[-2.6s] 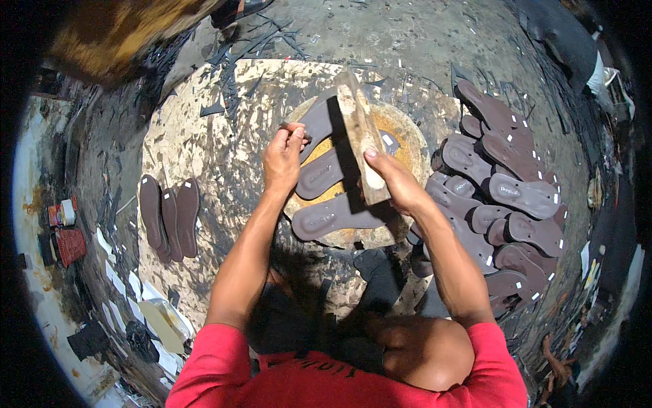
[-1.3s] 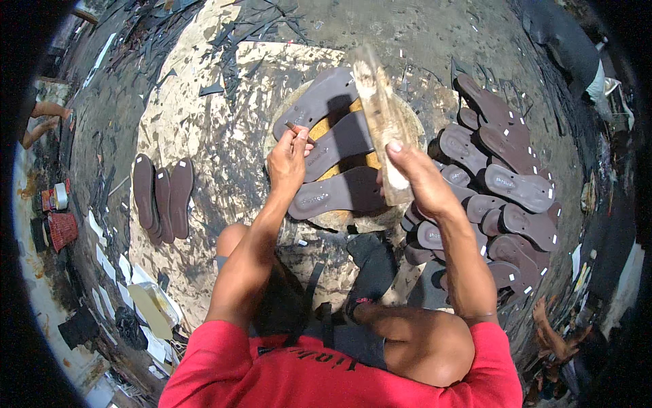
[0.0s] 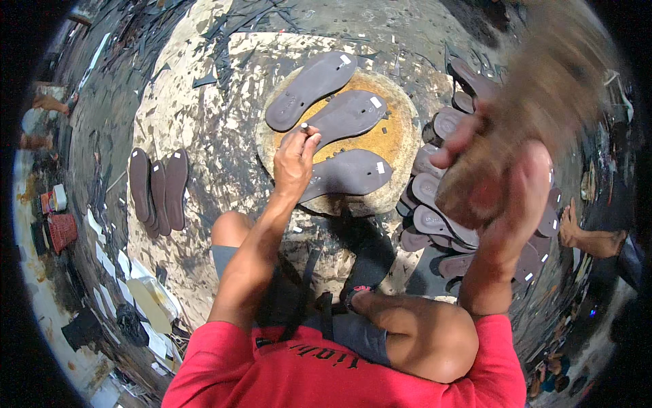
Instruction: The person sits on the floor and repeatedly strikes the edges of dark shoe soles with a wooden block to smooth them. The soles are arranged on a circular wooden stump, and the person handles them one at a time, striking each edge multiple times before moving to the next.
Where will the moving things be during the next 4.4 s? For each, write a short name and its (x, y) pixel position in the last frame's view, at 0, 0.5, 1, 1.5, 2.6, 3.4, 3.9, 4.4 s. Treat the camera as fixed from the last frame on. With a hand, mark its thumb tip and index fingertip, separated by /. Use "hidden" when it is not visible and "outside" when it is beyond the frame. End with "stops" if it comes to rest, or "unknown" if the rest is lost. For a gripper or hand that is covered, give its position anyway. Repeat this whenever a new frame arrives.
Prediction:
wooden block mallet: (530, 112) (358, 164) (539, 164) (357, 193) (352, 182) (409, 154) (414, 151) (419, 148)
small metal hole punch: (305, 129) (272, 128) (298, 149) (287, 161) hidden (377, 181) (387, 180) (395, 180)
dark brown shoe sole: (344, 174) (344, 174) (344, 174) (344, 174) (344, 174) (352, 116) hidden hidden
left hand: (315, 138)/(313, 135) (288, 130)/(293, 134) (307, 163)/(305, 157) (300, 167)/(303, 164) (322, 187)/(318, 178) (316, 140)/(319, 104) (458, 163)/(480, 101) (165, 199)/(136, 185)
right hand: (515, 134)/(467, 92) (368, 182)/(362, 195) (513, 199)/(460, 138) (367, 217)/(363, 229) (350, 208)/(358, 190) (396, 173)/(403, 158) (390, 176)/(387, 172) (413, 168)/(416, 159)

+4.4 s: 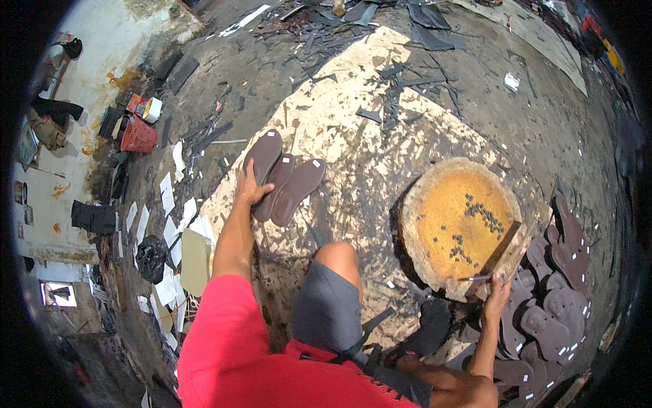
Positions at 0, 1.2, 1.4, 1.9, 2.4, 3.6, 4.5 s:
wooden block mallet: (506, 260) (500, 257) (501, 261) (492, 254) (489, 273) (485, 282) (509, 270)
small metal hole punch: (477, 278) (467, 272) (469, 272) (466, 272) (462, 270) hidden (475, 196)
dark brown shoe sole: hidden (472, 189) (479, 205) (466, 225) stops
dark brown shoe sole: (261, 161) (471, 186) (476, 205) (448, 261) stops
left hand: (271, 188)/(249, 158) (432, 204)/(456, 175) (438, 221)/(459, 196) (452, 308)/(457, 290) (471, 279)/(470, 275) (468, 259)/(476, 254) (480, 205)/(474, 204)
right hand: (496, 275)/(499, 268) (487, 269)/(492, 262) (486, 271)/(492, 262) (473, 287)/(492, 276) (476, 290)/(477, 282) (484, 302)/(482, 294) (512, 283)/(499, 282)

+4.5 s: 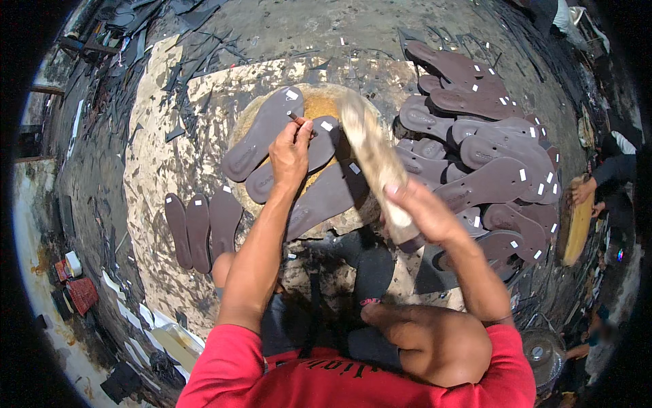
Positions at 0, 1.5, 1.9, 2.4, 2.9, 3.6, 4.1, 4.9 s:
wooden block mallet: (377, 168) (298, 117) (326, 121) (313, 66) (301, 146) (258, 161) (316, 154) (326, 180)
small metal hole punch: (298, 120) (269, 110) (214, 123) (234, 132) (201, 143) (230, 149) (252, 154) (255, 161)
left hand: (308, 124)/(306, 127) (280, 115)/(280, 109) (220, 115)/(228, 112) (240, 136)/(241, 136) (223, 134)/(227, 131) (259, 154)/(256, 147) (260, 156)/(266, 155) (254, 161)/(255, 157)
right hand: (388, 182)/(379, 186) (311, 139)/(328, 129) (332, 131)/(331, 149) (325, 86)/(316, 103) (312, 160)/(315, 171) (273, 187)/(284, 159) (325, 166)/(323, 181) (335, 196)/(335, 196)

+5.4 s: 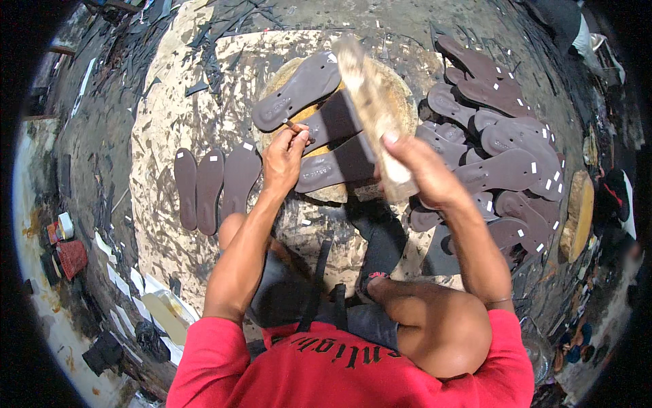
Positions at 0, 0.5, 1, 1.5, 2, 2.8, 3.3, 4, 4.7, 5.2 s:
wooden block mallet: (374, 120) (357, 156) (383, 147) (450, 115) (344, 169) (472, 144) (363, 190) (417, 143) (423, 144) (417, 155)
small metal hole punch: (292, 125) (316, 135) (301, 140) (304, 140) (309, 149) (317, 162) (289, 149) hidden hidden (323, 134)
dark brown shoe sole: (297, 92) (297, 92) (297, 92) (297, 92) (297, 92) (297, 92) (297, 92) (311, 119) (296, 89) (296, 89)
left hand: (304, 134)/(303, 133) (309, 140)/(308, 131) (311, 146)/(313, 146) (315, 149)/(313, 147) (321, 160)/(317, 154) (325, 174)/(322, 170) (321, 178)/(319, 174) (281, 147)/(333, 136) (380, 199)/(375, 176) (335, 141)/(331, 139)
right hand: (389, 136)/(376, 154) (367, 177)/(361, 187) (396, 166)/(382, 180) (475, 140)/(426, 138) (362, 198)/(365, 175) (453, 181)/(422, 182) (371, 214)/(372, 206) (403, 173)/(404, 163) (407, 183)/(417, 166) (410, 184)/(415, 171)

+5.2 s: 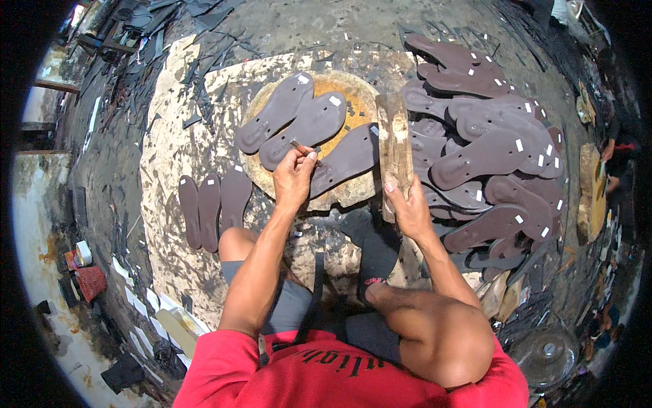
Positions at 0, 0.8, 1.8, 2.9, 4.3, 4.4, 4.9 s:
wooden block mallet: (395, 155) (354, 179) (382, 138) (376, 138) (378, 138) (378, 138) (394, 141)
small metal hole punch: (302, 149) (319, 160) hidden hidden hidden hidden hidden
dark brown shoe sole: (344, 160) (344, 160) (315, 125) hidden hidden hidden hidden
dark brown shoe sole: (234, 198) (234, 198) (234, 198) (234, 198) (290, 102) (295, 103) (281, 98)
dark brown shoe sole: (209, 212) (209, 212) (209, 212) (209, 212) (295, 103) (300, 105) (307, 126)
dark brown shoe sole: (189, 211) (189, 211) (189, 211) (190, 203) (299, 103) (304, 106) (326, 131)
left hand: (313, 154)/(310, 152) (321, 169)/(318, 157) (290, 162)/(290, 129) (223, 213)/(200, 203) (257, 151)/(246, 112) (271, 143)/(271, 103) (306, 170)/(296, 137)
right hand: (390, 185)/(397, 172) (366, 205)/(361, 186) (375, 174)/(380, 158) (369, 167)/(372, 158) (368, 168)/(366, 163) (368, 168)/(367, 163) (380, 170)/(381, 163)

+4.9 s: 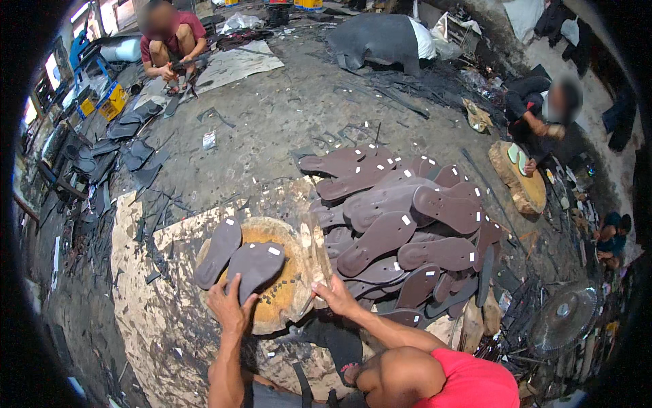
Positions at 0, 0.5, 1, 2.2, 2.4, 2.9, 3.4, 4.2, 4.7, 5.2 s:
wooden block mallet: (316, 257) (292, 272) (315, 278) (316, 286) (315, 287) (311, 183) (285, 268) (293, 241) (248, 216) (263, 245)
small metal hole punch: hidden (278, 306) (265, 285) (275, 280) (232, 249) (242, 251) (234, 244) (224, 234) (240, 235) (202, 261)
dark brown shoe sole: (260, 269) (271, 302) stops
left hand: (257, 302)/(240, 279) (285, 310)/(285, 307) (268, 282)/(271, 281) (279, 276)/(281, 277) (239, 249)/(242, 251) (250, 254)/(248, 254) (209, 250)/(215, 247) (228, 233)/(231, 233) (243, 242)/(237, 236) (203, 258)/(207, 259)
right hand: (313, 284)/(313, 278) (300, 296)/(303, 281) (320, 296)/(324, 288) (325, 298)/(324, 299) (326, 298)/(327, 304) (300, 199)/(295, 191) (294, 277)/(300, 289) (301, 253)/(303, 262) (244, 251)/(245, 218) (269, 252)/(276, 266)

